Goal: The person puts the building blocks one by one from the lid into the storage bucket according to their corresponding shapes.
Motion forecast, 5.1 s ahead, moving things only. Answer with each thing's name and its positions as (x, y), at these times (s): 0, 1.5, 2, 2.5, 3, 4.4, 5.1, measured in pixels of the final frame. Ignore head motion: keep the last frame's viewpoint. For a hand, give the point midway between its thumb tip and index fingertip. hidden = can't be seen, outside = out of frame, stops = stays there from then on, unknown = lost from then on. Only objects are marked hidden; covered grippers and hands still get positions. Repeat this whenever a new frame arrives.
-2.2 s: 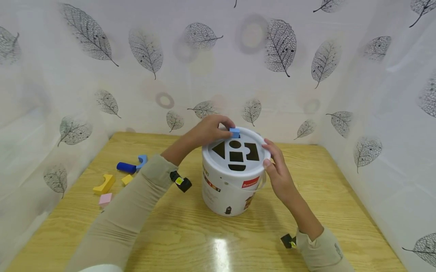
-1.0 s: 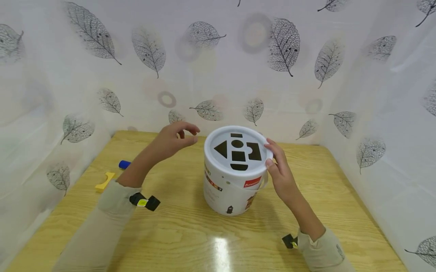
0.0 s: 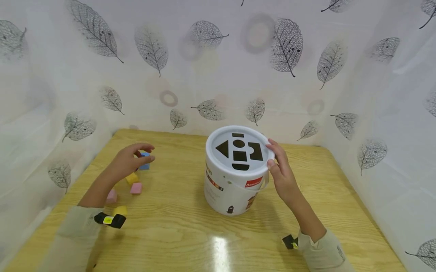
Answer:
light blue arch block: (145, 162) (147, 160) (147, 160) (152, 157) (164, 153) (215, 139) (246, 141)
left hand: (154, 153) (145, 159) (146, 159) (151, 155) (163, 153) (215, 136) (246, 140)

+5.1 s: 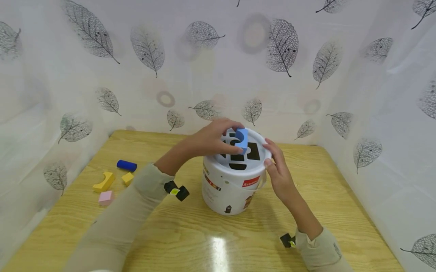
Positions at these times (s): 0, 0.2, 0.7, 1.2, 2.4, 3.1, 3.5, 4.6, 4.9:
light blue arch block: (243, 141) (250, 144) (254, 146) (255, 145) hidden hidden hidden hidden hidden
left hand: (243, 140) (249, 142) (252, 144) (254, 143) (250, 146) (214, 140) (174, 143) (130, 164) (130, 164)

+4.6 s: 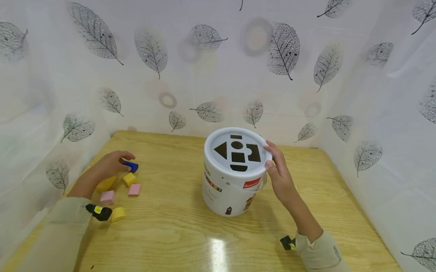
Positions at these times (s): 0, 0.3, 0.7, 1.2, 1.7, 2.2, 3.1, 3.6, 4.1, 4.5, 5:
dark blue cylinder block: (130, 165) (130, 165) (134, 163) (139, 163) (143, 162) (153, 160) (168, 156) (180, 144) (202, 134) (225, 134) (237, 136)
left hand: (131, 164) (132, 164) (136, 165) (143, 165) (147, 164) (156, 159) (170, 153) (181, 141) (203, 130) (225, 130) (237, 132)

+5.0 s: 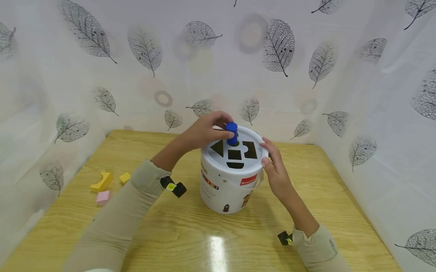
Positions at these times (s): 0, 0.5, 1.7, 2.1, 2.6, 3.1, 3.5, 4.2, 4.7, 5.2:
left hand: (233, 130) (235, 135) (231, 136) (211, 130) (169, 131) (128, 152) (105, 165) (96, 179) (100, 178) (105, 177)

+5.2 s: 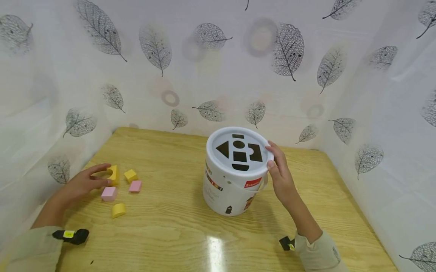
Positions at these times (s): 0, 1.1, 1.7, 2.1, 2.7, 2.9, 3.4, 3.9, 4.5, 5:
yellow arch block: (113, 175) (113, 167) (137, 157) (161, 153) (201, 145) (211, 143) (235, 142) (253, 146) (258, 146) (258, 148)
left hand: (111, 173) (112, 165) (135, 156) (159, 151) (199, 144) (210, 143) (233, 141) (251, 144) (257, 144) (257, 147)

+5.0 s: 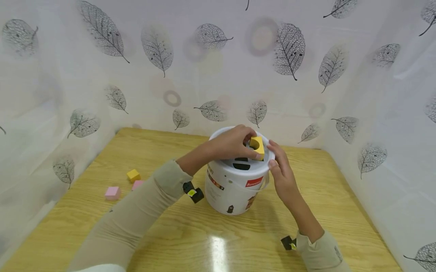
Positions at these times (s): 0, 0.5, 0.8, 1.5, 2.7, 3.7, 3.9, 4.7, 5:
flat pink square block: (138, 184) (138, 184) (138, 184) (138, 184) (138, 184) (138, 187) (140, 185) (151, 183) (157, 183)
left hand: (258, 146) (257, 147) (256, 144) (211, 133) (144, 175) (141, 190) (144, 189) (155, 185) (157, 183)

